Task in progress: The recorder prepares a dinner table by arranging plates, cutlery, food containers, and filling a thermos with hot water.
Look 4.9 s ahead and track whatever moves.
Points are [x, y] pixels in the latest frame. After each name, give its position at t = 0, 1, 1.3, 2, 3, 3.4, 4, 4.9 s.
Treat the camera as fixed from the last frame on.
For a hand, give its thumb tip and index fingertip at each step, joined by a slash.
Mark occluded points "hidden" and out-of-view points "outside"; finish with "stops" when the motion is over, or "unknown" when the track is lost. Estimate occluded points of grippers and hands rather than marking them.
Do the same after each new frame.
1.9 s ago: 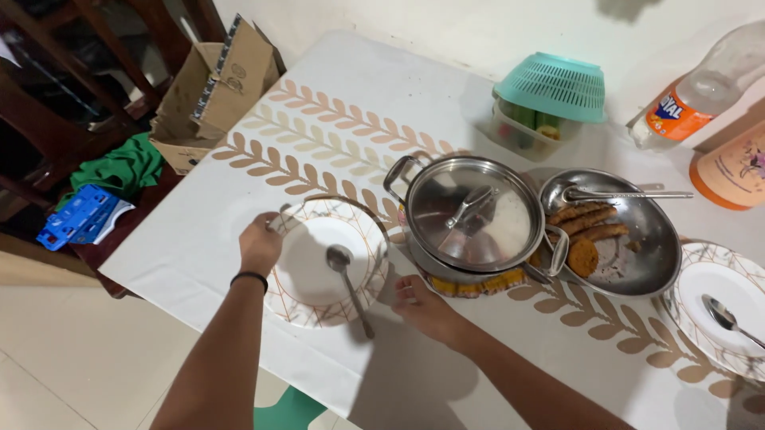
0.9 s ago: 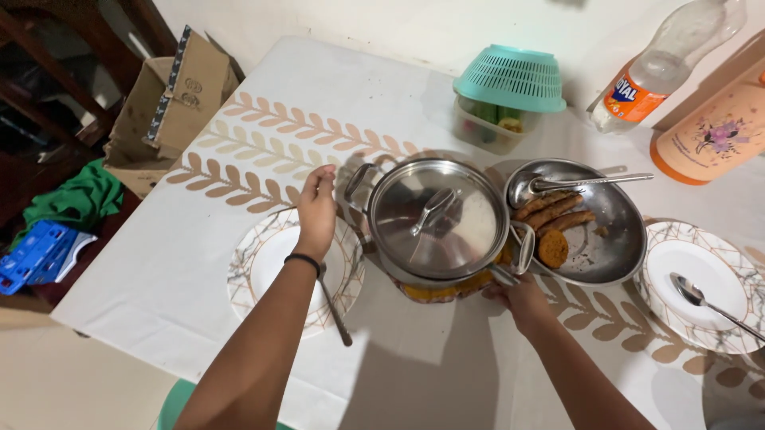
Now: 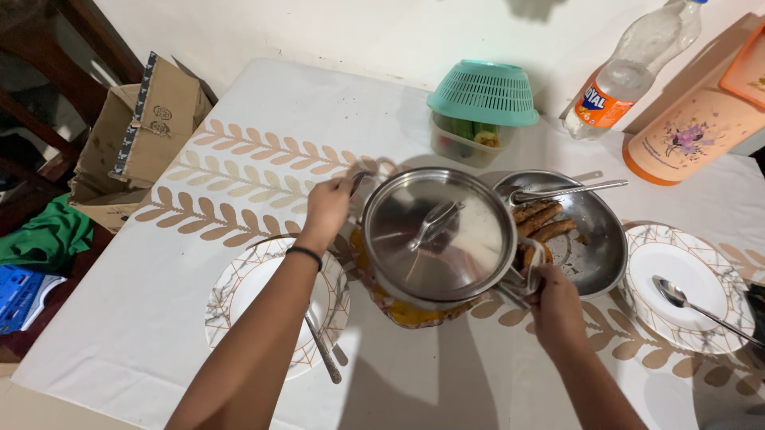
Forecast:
steel cooking pot: [436, 245] [436, 249] [427, 248] [415, 240] [392, 209] [424, 200] stops
steel pot lid: [439, 233] [439, 237] [429, 239] [417, 230] [391, 195] [406, 192] [419, 197] [450, 162]
yellow cloth pot holder: [409, 311] [402, 303] [390, 304] [380, 295] [376, 260] [408, 248] stops
left hand: [349, 178]/[353, 193] [346, 216]/[348, 210] [361, 215]/[352, 212] [341, 204]/[328, 209] [316, 183]/[320, 189] [309, 159]/[316, 156] [340, 153]/[346, 152] [366, 133]/[366, 135]
right hand: [544, 268]/[533, 277] [506, 284]/[491, 282] [487, 277]/[480, 278] [488, 258]/[472, 262] [462, 219]/[455, 220] [492, 180]/[490, 170] [428, 185]/[419, 176] [461, 152]/[457, 148]

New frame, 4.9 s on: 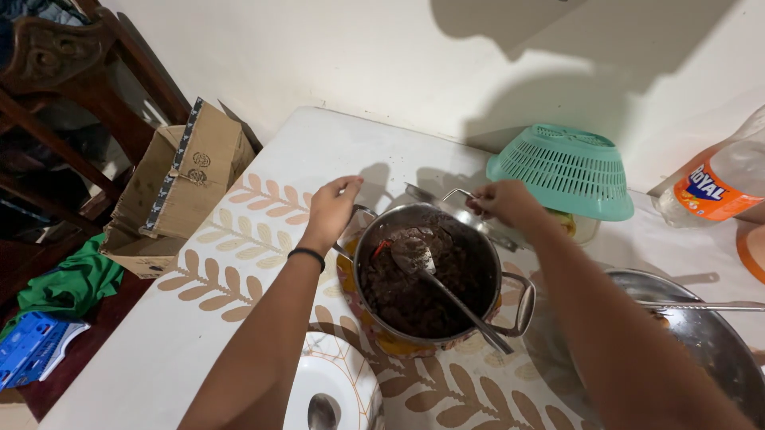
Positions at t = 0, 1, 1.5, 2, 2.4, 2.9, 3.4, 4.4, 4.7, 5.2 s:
steel bowl of sausages with serving spoon: [681, 346] [681, 346] [622, 367] [660, 332] [682, 339] stops
white patterned plate with spoon: [764, 420] [764, 420] [764, 420] [764, 420] [764, 420] outside outside outside outside outside
left hand: [357, 182]/[359, 181] [411, 196]/[414, 185] [450, 219]/[451, 210] [517, 265]/[519, 255] [564, 309]/[565, 297] [576, 397]/[589, 381] [425, 417]/[429, 379] outside outside outside
right hand: [479, 205]/[475, 198] [585, 335]/[591, 327] [613, 409]/[636, 421] [643, 360]/[634, 357] outside outside outside outside outside unknown

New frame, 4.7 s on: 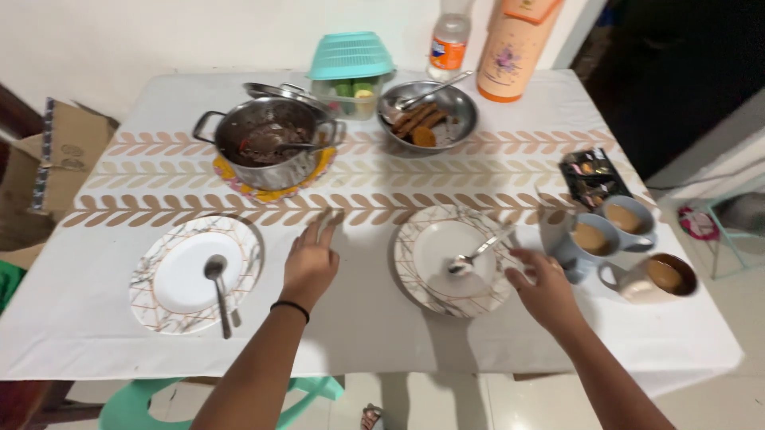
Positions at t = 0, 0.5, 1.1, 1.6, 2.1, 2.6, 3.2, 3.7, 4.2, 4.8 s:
left hand: [332, 253]/[330, 225] [580, 258]/[585, 229] outside outside outside outside outside outside outside outside
right hand: [509, 271]/[513, 253] outside/[759, 290] outside outside outside outside outside outside outside outside

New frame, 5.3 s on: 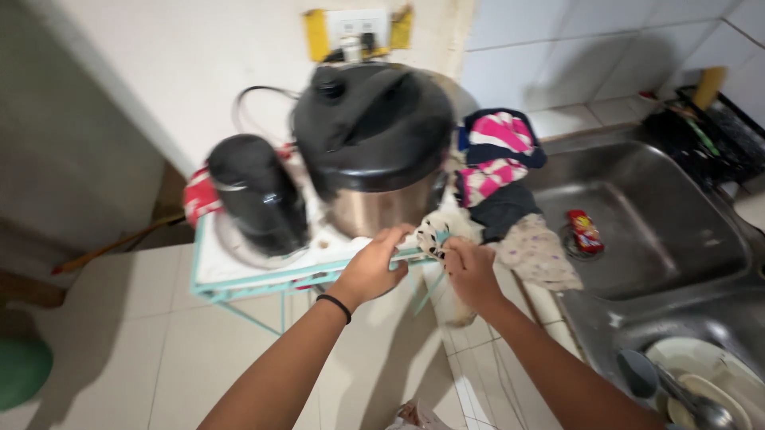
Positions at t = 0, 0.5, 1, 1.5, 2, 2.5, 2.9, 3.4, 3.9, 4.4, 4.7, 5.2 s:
blue and cream cloth pot holder: [447, 242] [204, 361] outside outside outside outside outside outside outside outside outside outside
left hand: [406, 268]/[415, 232] [205, 355]/[203, 332] outside outside outside outside outside outside outside outside outside outside
right hand: [451, 251]/[447, 257] [239, 325]/[243, 329] [116, 422]/[120, 424] outside outside outside outside outside outside outside outside outside

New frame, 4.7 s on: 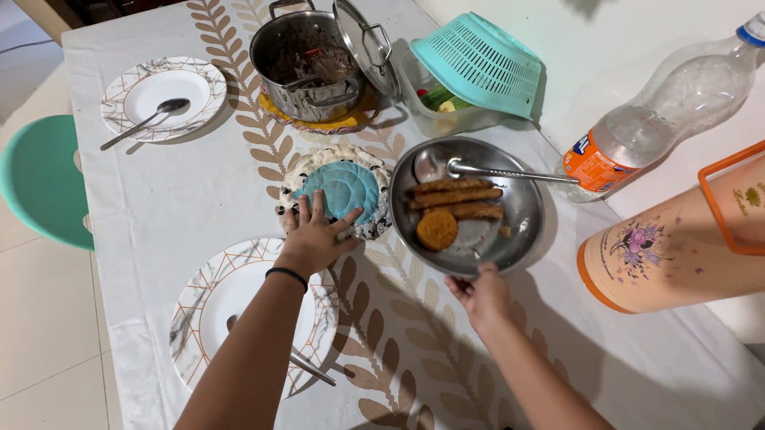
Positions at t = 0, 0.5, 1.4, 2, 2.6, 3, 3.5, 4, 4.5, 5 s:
steel bowl of sausages with serving spoon: [465, 205] [505, 263] [548, 285] [548, 285] [548, 285] hidden hidden hidden hidden hidden
blue and cream cloth pot holder: [338, 193] [362, 190] [381, 208] [381, 208] [381, 208] hidden hidden hidden hidden hidden
left hand: [359, 244]/[360, 209] [380, 229]/[379, 197] [386, 255]/[387, 226] [487, 391]/[497, 352] outside outside unknown
right hand: [482, 263]/[466, 267] [514, 331]/[493, 335] [547, 347]/[530, 351] outside outside unknown

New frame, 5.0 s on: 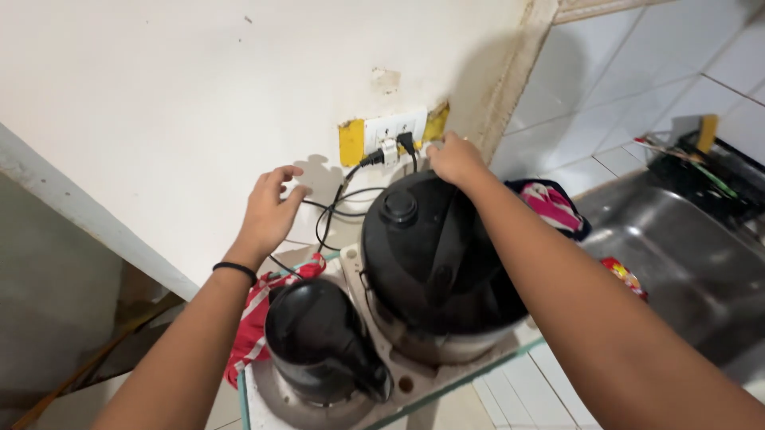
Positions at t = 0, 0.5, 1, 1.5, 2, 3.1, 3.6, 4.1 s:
black power plug with cord: [405, 141] [405, 141] [414, 138] [423, 139] [366, 222] hidden hidden hidden
black electric kettle: [323, 340] [323, 340] [323, 340] [323, 340] [323, 340] [312, 330] [305, 331] [165, 380]
left hand: [304, 188]/[298, 173] [329, 165]/[324, 153] [331, 167]/[327, 157] [328, 170]/[325, 161] [281, 202]/[281, 193] [198, 281]/[206, 267] [107, 353]/[110, 336] outside
right hand: [431, 145]/[445, 135] [417, 140]/[440, 119] [402, 166]/[406, 176] [410, 175]/[426, 169] [379, 213]/[379, 204] [360, 351]/[385, 317] [356, 330]/[354, 311] [267, 334]/[253, 313]

